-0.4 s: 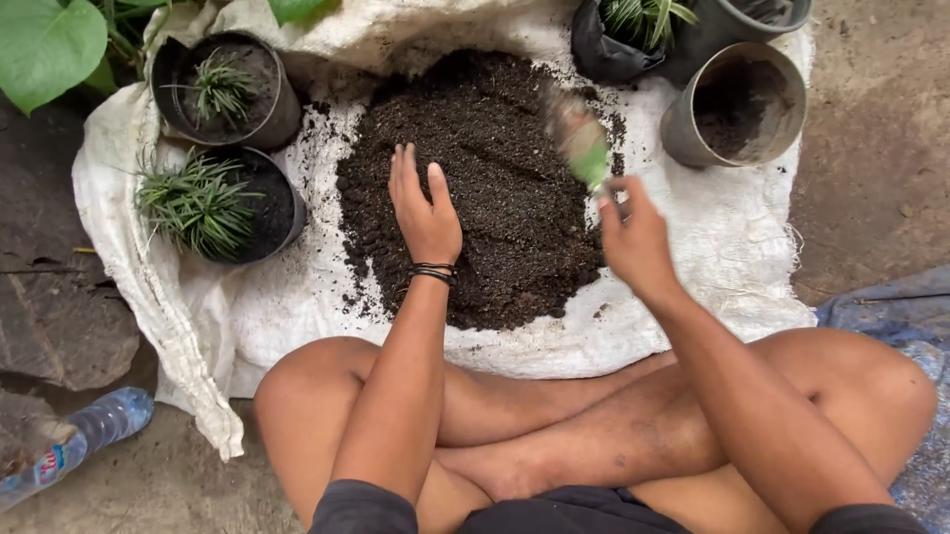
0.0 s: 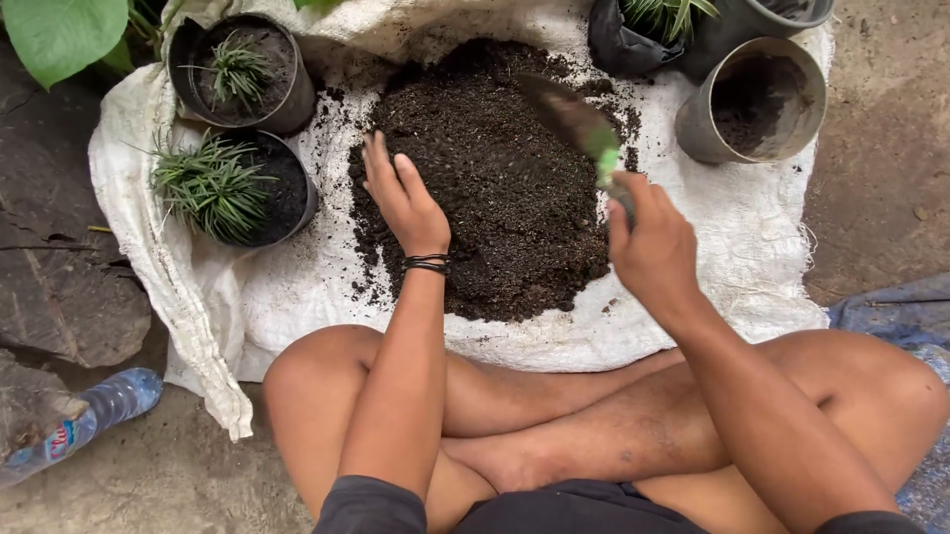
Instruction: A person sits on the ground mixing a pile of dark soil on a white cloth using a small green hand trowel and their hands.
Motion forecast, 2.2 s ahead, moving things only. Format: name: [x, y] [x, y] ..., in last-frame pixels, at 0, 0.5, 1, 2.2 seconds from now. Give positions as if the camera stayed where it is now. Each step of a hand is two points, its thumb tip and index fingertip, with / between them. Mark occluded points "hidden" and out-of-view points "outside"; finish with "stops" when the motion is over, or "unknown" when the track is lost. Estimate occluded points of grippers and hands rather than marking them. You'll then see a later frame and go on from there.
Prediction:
small green hand trowel: [595, 145] [573, 169] [570, 169] [563, 166]
left hand: [399, 156]/[378, 128] [454, 156]/[433, 106] [474, 155]/[449, 130] [461, 144]/[456, 111]
right hand: [613, 205]/[607, 182] [593, 228]/[587, 204] [579, 228]/[575, 208] [579, 219]/[573, 197]

